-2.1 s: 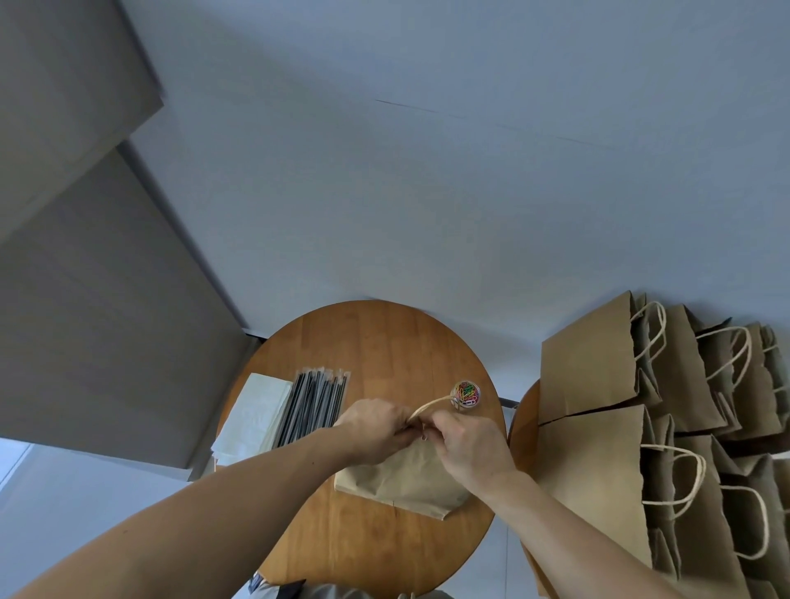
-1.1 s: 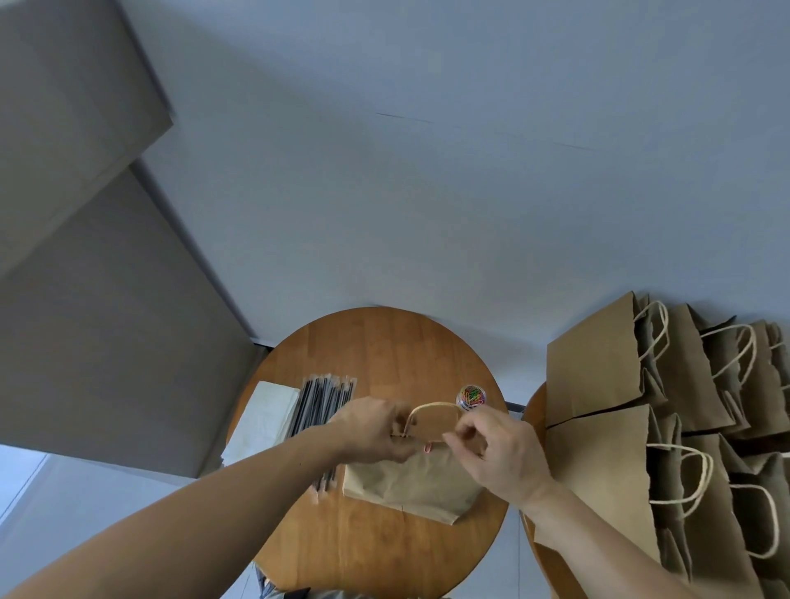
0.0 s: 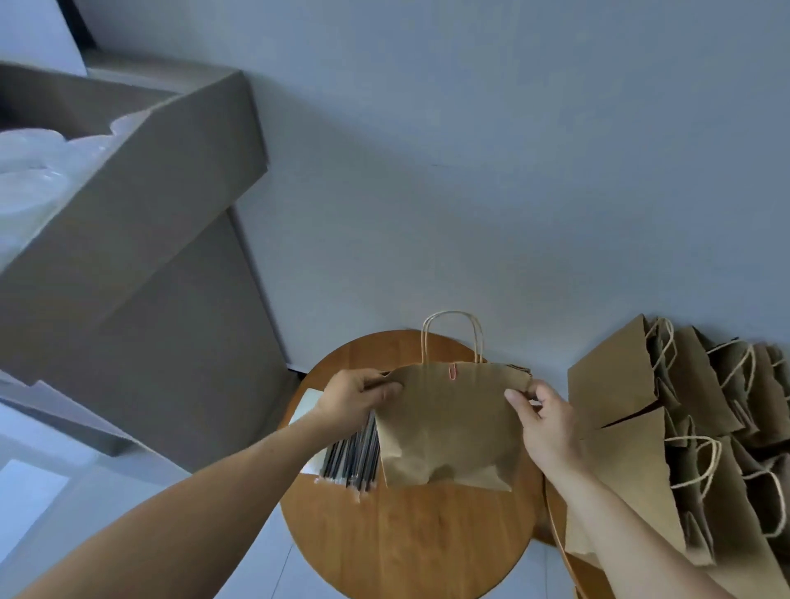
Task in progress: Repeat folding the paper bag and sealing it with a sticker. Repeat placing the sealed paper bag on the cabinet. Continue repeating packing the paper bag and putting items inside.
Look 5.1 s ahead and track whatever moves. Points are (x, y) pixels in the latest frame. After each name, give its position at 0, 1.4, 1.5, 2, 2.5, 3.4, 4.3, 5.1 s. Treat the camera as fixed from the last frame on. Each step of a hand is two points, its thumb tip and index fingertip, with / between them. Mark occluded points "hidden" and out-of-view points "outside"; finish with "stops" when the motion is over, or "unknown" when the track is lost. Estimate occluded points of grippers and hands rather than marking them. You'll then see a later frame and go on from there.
brown paper bag: (451, 424) outside outside outside outside outside stops
red paper clip: (453, 372) hidden hidden outside outside hidden hidden hidden
right hand: (509, 391)/(509, 395) outside outside outside outside outside (342, 156)/(378, 144) (695, 525)/(725, 536)

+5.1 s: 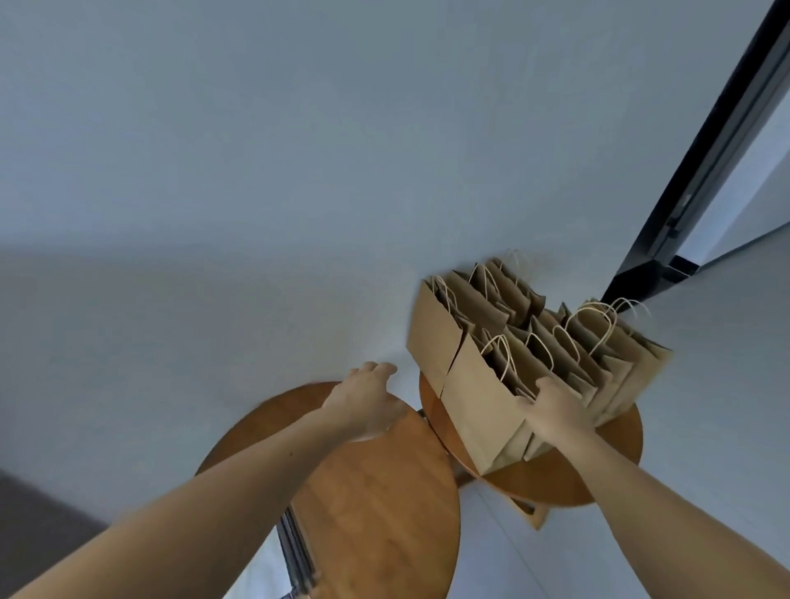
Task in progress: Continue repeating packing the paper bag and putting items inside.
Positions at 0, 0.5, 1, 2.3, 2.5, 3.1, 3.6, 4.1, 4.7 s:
brown paper bag: (485, 403) (477, 421) (397, 486) (364, 504) (360, 519) (305, 574) stops
left hand: (399, 400)/(392, 362) (409, 438)/(394, 399) (371, 485)/(349, 463) (302, 516)/(306, 527) (281, 531)/(284, 541) (315, 523)/(288, 462) outside unknown
right hand: (521, 395)/(536, 388) (511, 398)/(523, 408) (423, 456)/(432, 464) (406, 477)/(413, 478) (416, 482)/(423, 488) (352, 496)/(353, 439) (108, 444)/(124, 402) outside unknown

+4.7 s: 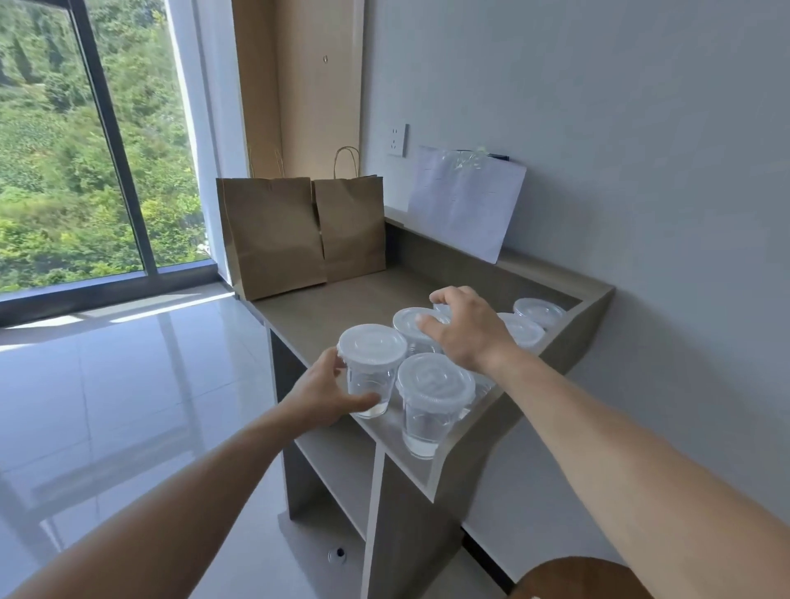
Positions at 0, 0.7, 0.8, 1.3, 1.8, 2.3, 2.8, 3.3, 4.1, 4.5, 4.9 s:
clear lidded plastic cup: (370, 367) (393, 275) (441, 242) (757, 436) outside outside outside outside outside outside outside
left hand: (379, 398)/(352, 354) (415, 313)/(390, 275) (454, 290)/(433, 253) (786, 497)/(734, 445) outside outside outside outside outside outside outside
right hand: (419, 313)/(431, 295) (519, 330)/(531, 315) (552, 339)/(565, 324) outside outside outside outside outside outside outside outside

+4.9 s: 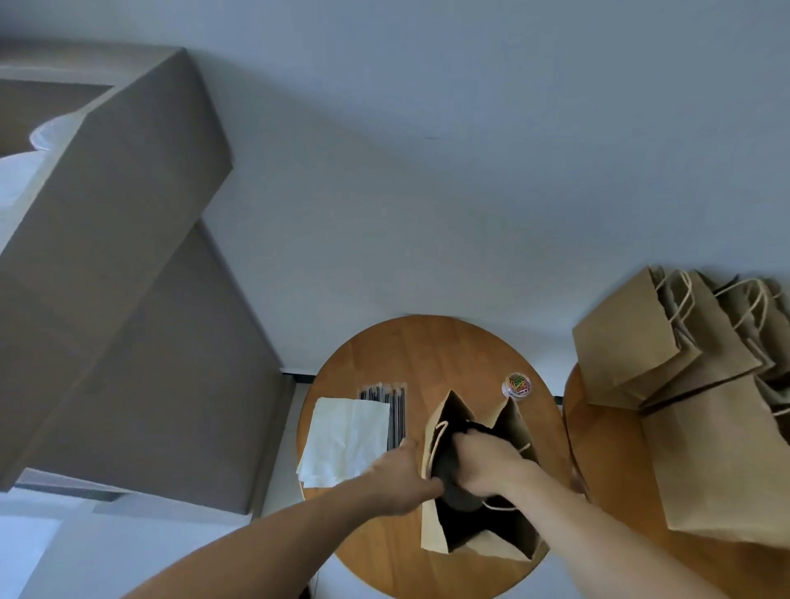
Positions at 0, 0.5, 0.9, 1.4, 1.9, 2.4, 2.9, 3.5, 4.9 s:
brown paper bag: (479, 488) (468, 468) stops
white paper napkin: (344, 441) (344, 441) (333, 432) (345, 437) (337, 430) (330, 438) stops
left hand: (449, 484)/(429, 452) (363, 414)/(368, 392) (301, 423)/(304, 417) (306, 442)/(303, 439) (303, 433)/(302, 427) (293, 432)/(290, 426) (295, 438)/(293, 430) (302, 431)/(299, 421) (322, 423)/(322, 424)
right hand: (454, 470)/(455, 457) (409, 367)/(405, 370) (364, 424)/(365, 428) (362, 442)/(392, 437) (358, 425)/(362, 421) (332, 433)/(357, 428) (334, 424)/(352, 416) (350, 425)/(351, 424) (381, 443)/(383, 448)

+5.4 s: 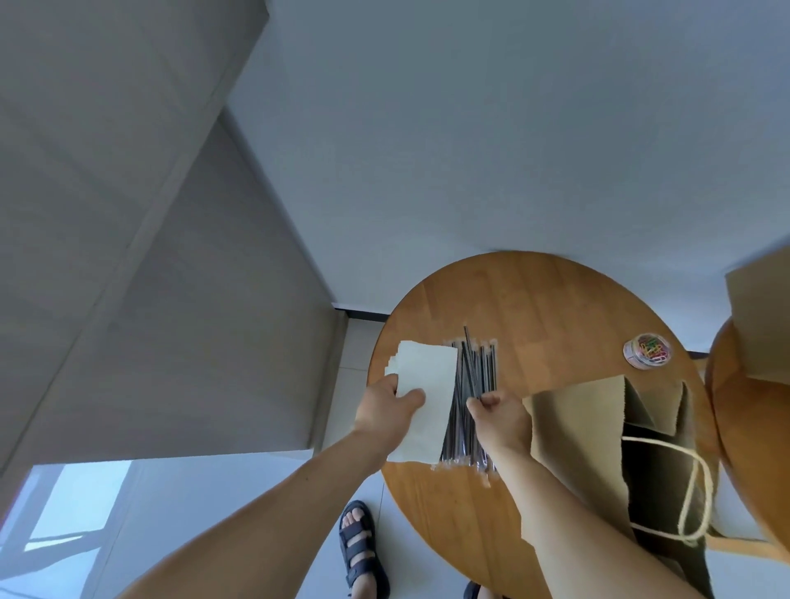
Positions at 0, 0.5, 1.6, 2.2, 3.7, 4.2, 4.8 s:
brown paper bag: (614, 469) (614, 469) (614, 469) (599, 488) (619, 486) (600, 489) (593, 473)
white paper napkin: (421, 400) (424, 403) (678, 402) outside (594, 477) (649, 509) hidden
wrapped black straw: (474, 393) (482, 391) (683, 410) outside (593, 461) (644, 534) hidden
left hand: (420, 386)/(417, 390) (418, 387)/(419, 386) (657, 372)/(646, 360) (675, 537)/(621, 450) (578, 470)/(579, 440) (633, 489)/(591, 405) (685, 573)/(650, 514)
right hand: (472, 398)/(476, 403) (466, 399)/(480, 391) (627, 394)/(628, 364) (737, 326)/(754, 338) (611, 489)/(607, 481) (707, 425)/(729, 406) (677, 529)/(641, 506)

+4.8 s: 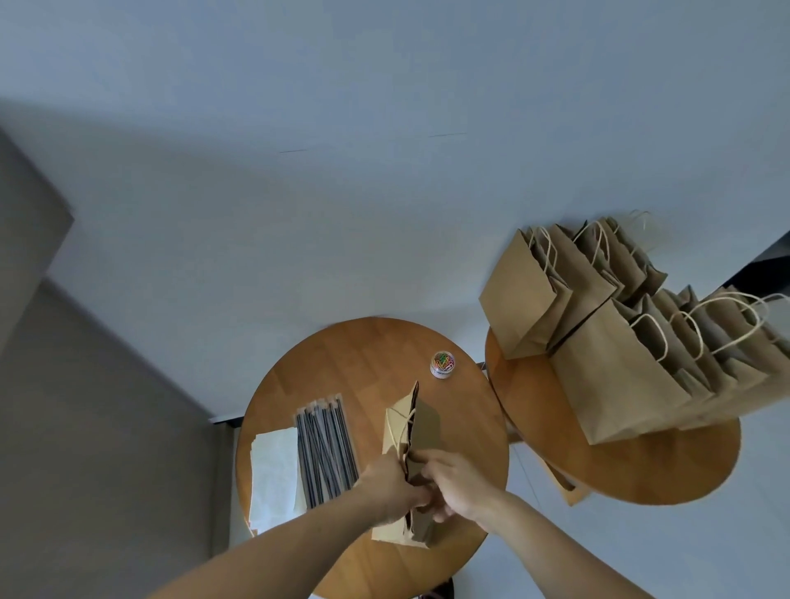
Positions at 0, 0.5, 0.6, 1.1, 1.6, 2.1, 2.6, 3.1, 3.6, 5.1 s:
brown paper bag: (407, 463) (427, 472) (433, 466) (443, 445) (443, 436) (443, 433) (442, 443) (432, 454) stops
yellow paper clip: hidden hidden hidden hidden hidden (436, 352) (459, 340) hidden hidden (439, 434)
left hand: (432, 491)/(417, 467) (408, 454)/(405, 464) (412, 440)/(410, 448) (425, 420)/(403, 434) (423, 411)/(420, 421) (423, 411)/(418, 419) (428, 412)/(418, 422) (430, 416)/(426, 422) (433, 418)/(416, 429) (395, 465)/(387, 418)
right hand: (422, 466)/(400, 461) (445, 441)/(453, 430) (446, 432)/(459, 432) (468, 368)/(460, 368) (449, 366)/(449, 372) (439, 358)/(441, 364) (457, 347)/(457, 339) (442, 412)/(438, 408) (439, 407)/(440, 408) (472, 439)/(481, 394)

